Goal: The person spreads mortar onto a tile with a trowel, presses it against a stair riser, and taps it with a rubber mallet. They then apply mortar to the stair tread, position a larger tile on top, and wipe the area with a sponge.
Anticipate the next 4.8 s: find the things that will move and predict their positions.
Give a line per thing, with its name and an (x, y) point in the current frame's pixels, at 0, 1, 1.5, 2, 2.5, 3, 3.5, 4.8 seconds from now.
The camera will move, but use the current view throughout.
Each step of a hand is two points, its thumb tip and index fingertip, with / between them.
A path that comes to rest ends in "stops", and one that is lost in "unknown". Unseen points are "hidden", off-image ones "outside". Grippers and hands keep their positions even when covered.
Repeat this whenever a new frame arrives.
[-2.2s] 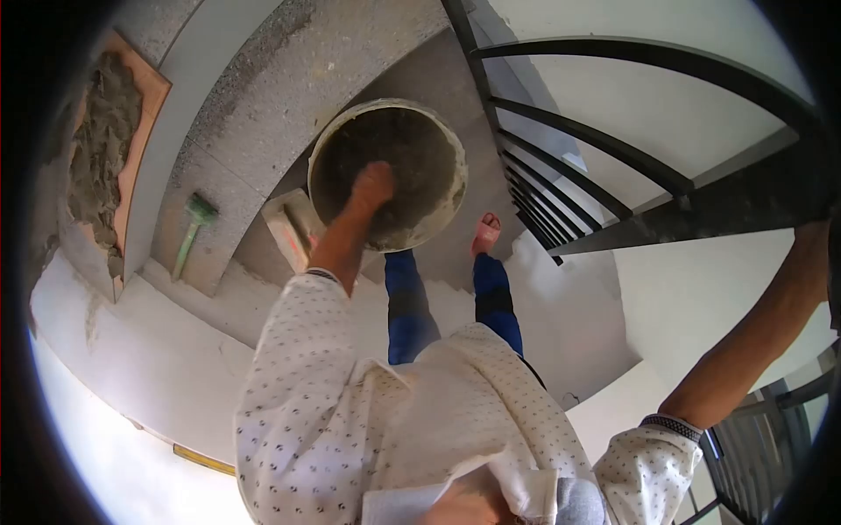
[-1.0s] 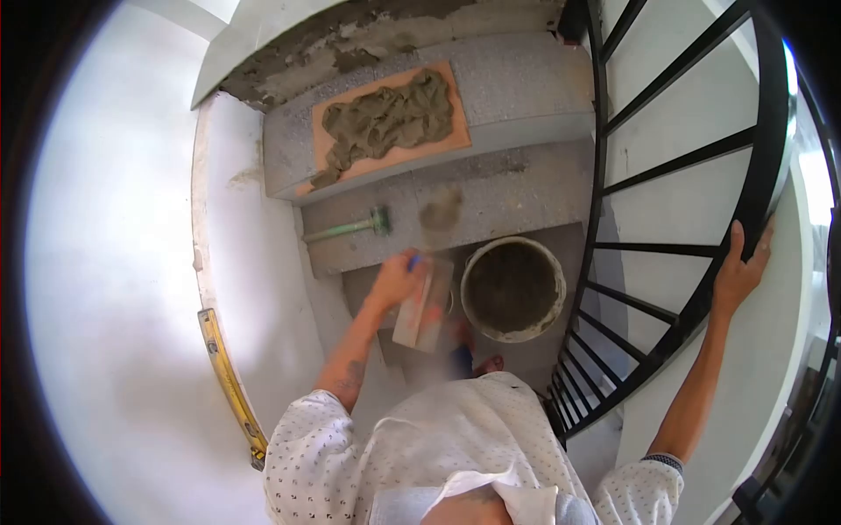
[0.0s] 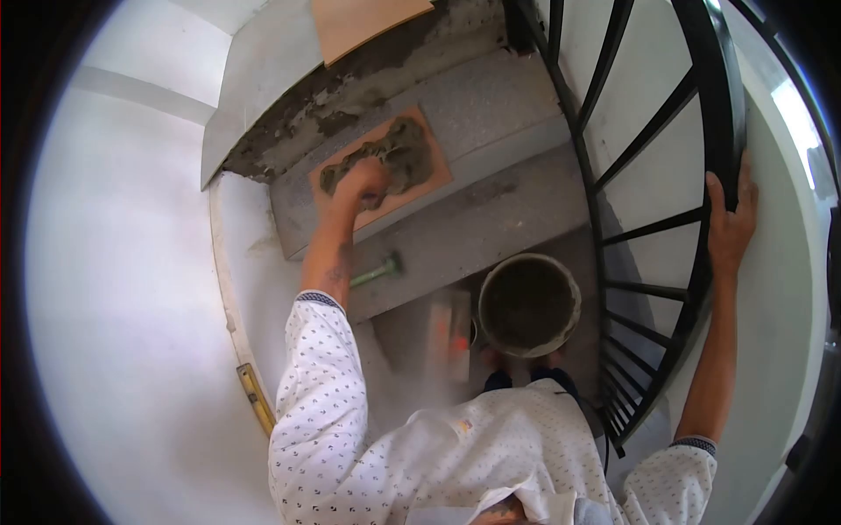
small trowel with blue handle: (382, 164) (379, 192) (377, 144) (369, 135) (365, 151) (340, 162) (360, 209) (542, 316)
left hand: (379, 185)/(369, 190) (383, 203)/(371, 200) (371, 152)/(365, 149) (363, 139)/(355, 139) (360, 151)/(349, 155) (339, 162)/(332, 165) (353, 215)/(350, 222) (541, 326)/(533, 329)
right hand: (715, 172)/(744, 149) (715, 175)/(744, 154) (716, 173)/(744, 151) (716, 180)/(743, 158) (714, 177)/(743, 158) (715, 178)/(744, 159) (719, 184)/(731, 161) (703, 177)/(720, 168)

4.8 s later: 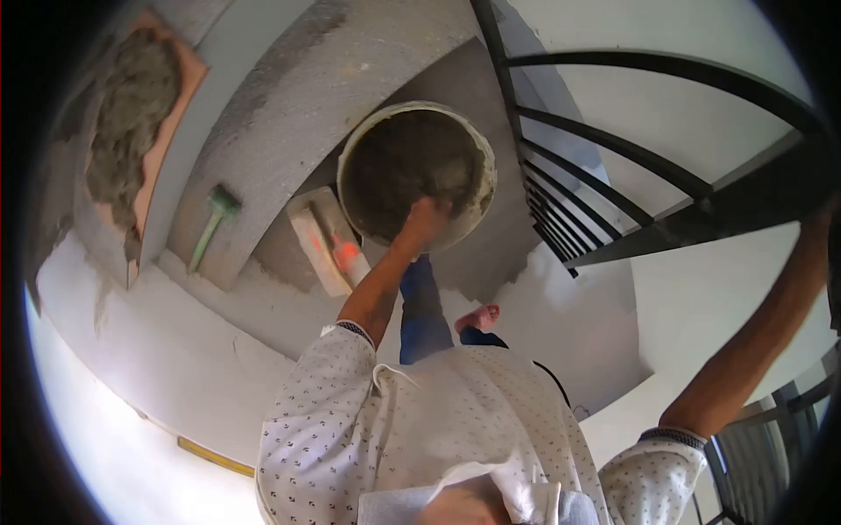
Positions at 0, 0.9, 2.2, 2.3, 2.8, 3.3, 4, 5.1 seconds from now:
small trowel with blue handle: (444, 192) (92, 201) (63, 259) (72, 263) (66, 264) (82, 253) (84, 219) (81, 203)
left hand: (448, 209)/(437, 213) (100, 231)/(85, 217) (70, 279)/(66, 267) (74, 285)/(71, 273) (74, 284)/(69, 275) (91, 278)/(94, 279) (85, 241)/(87, 241) (80, 219)/(79, 216)

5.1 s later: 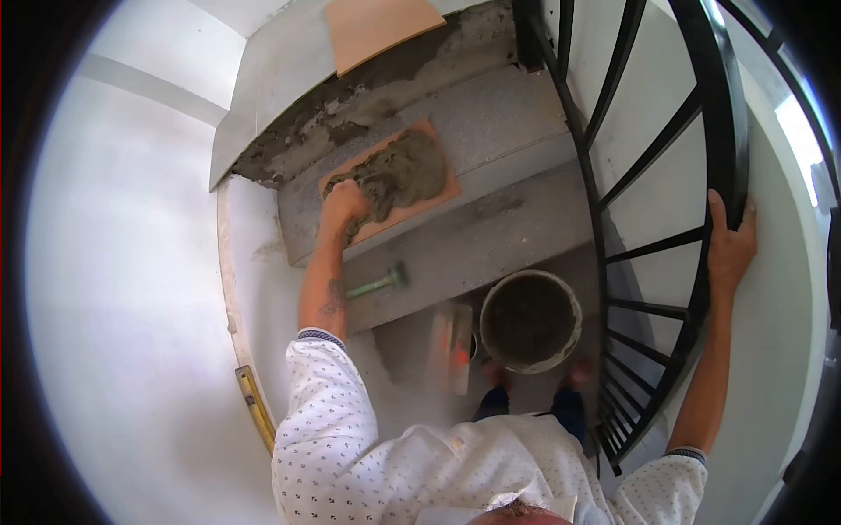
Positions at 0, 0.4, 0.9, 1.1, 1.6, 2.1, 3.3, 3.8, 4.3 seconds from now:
small trowel with blue handle: (367, 192) (372, 215) (488, 334) (480, 329) (529, 347) (395, 323) (329, 194) (333, 250) (378, 235)
left hand: (363, 197)/(356, 195) (380, 235)/(376, 233) (484, 349)/(482, 350) (475, 344)/(472, 345) (520, 370)/(517, 366) (399, 337)/(401, 334) (323, 205)/(322, 203) (332, 261)/(331, 256) (380, 258)/(378, 252)

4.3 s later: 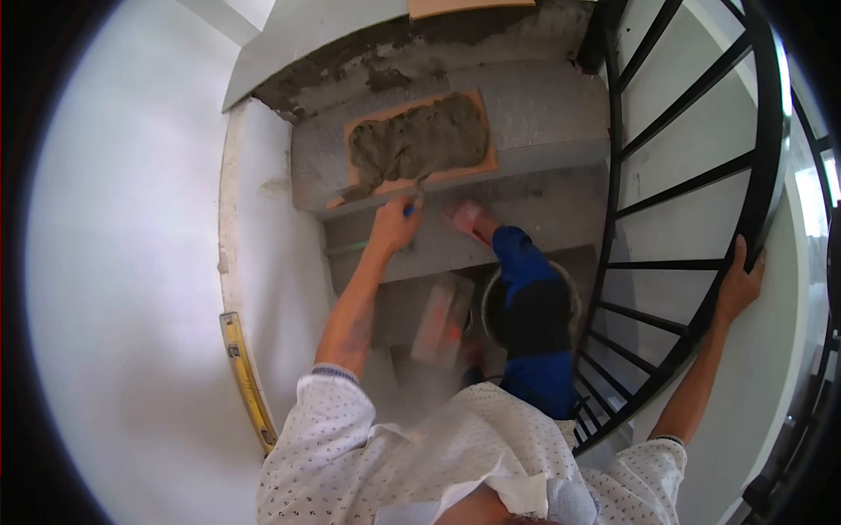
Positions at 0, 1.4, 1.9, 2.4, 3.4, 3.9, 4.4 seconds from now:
notched grey tile with mortared orange back: (419, 140) (419, 140) (407, 142) (381, 121) (381, 116) (353, 94) (346, 87)
left hand: (417, 215)/(413, 209) (317, 216)/(336, 214) (313, 200)/(323, 197) (289, 154)/(289, 153) (271, 129)/(273, 127) (251, 107)/(255, 107) (250, 102)/(251, 103)
right hand: (742, 236)/(763, 246) (503, 161)/(508, 161) (490, 153)/(493, 151) (480, 100)/(491, 94) (474, 100)/(482, 92) (431, 73)/(433, 74) (417, 67)/(418, 74)

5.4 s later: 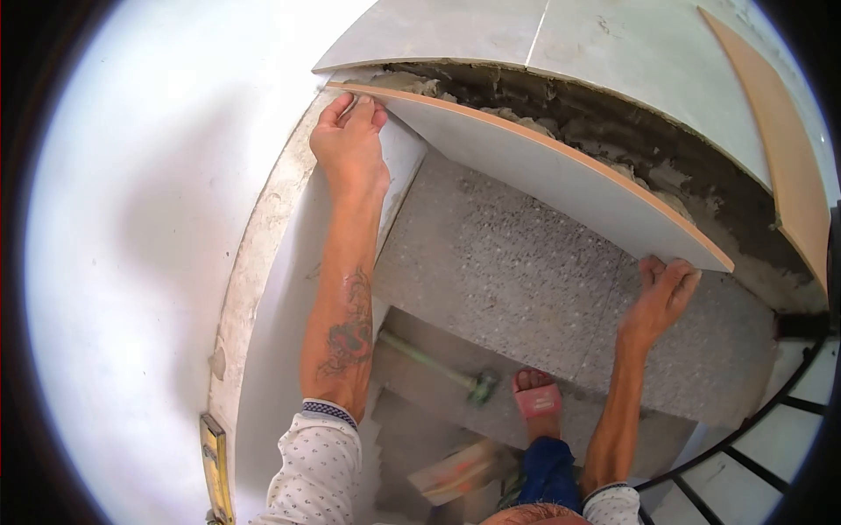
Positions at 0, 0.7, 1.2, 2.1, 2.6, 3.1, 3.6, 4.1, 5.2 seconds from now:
notched grey tile with mortared orange back: (545, 171) (535, 150) (545, 148) (549, 141) (526, 134) (541, 136) (544, 135) (541, 130) (542, 126)
left hand: (367, 98)/(355, 94) (456, 156)/(408, 128) (491, 165)/(409, 132) (504, 166)/(421, 139) (487, 214)/(450, 174) (449, 225)/(427, 198) (452, 226)/(430, 199) (449, 227)/(427, 203) (457, 226)/(434, 200)
right hand: (688, 262)/(675, 253) (675, 229)/(660, 228) (667, 205)/(658, 211) (652, 201)/(656, 213) (651, 203)/(653, 213) (650, 202)/(654, 212) (659, 198)/(662, 215) (676, 193)/(669, 203) (681, 183)/(668, 190)

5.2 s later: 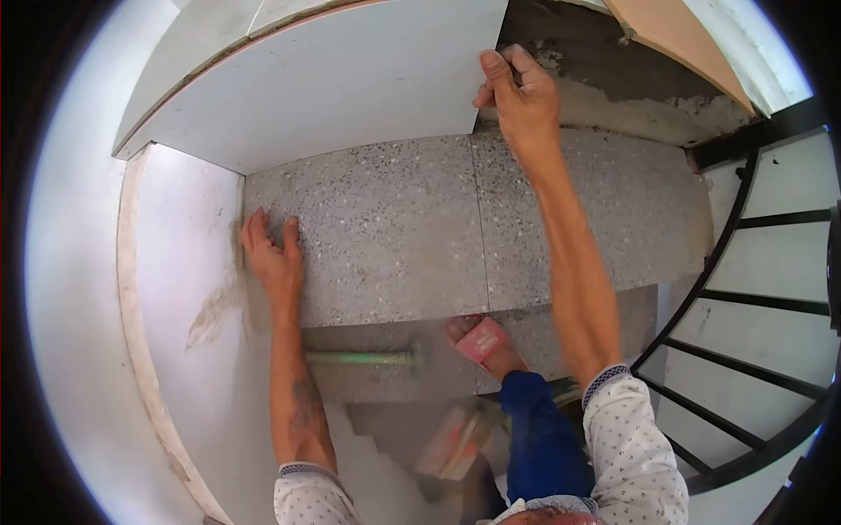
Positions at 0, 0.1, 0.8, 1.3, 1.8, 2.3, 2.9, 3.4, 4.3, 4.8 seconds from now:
left hand: (291, 222)/(261, 208) (291, 222)/(261, 209) (290, 222)/(261, 211) (286, 224)/(258, 215) (283, 225)/(255, 216) (281, 234)/(252, 223) (278, 230)/(256, 221) (279, 222)/(257, 213) (284, 229)/(261, 218) (282, 230)/(261, 220)
right hand: (485, 51)/(481, 69) (483, 55)/(484, 72) (498, 7)/(497, 29) (489, 20)/(495, 31) (509, 285)/(505, 288) (473, 324)/(474, 323) (460, 344)/(462, 340) (468, 375)/(470, 334) (508, 376)/(522, 355) (506, 376)/(523, 354)

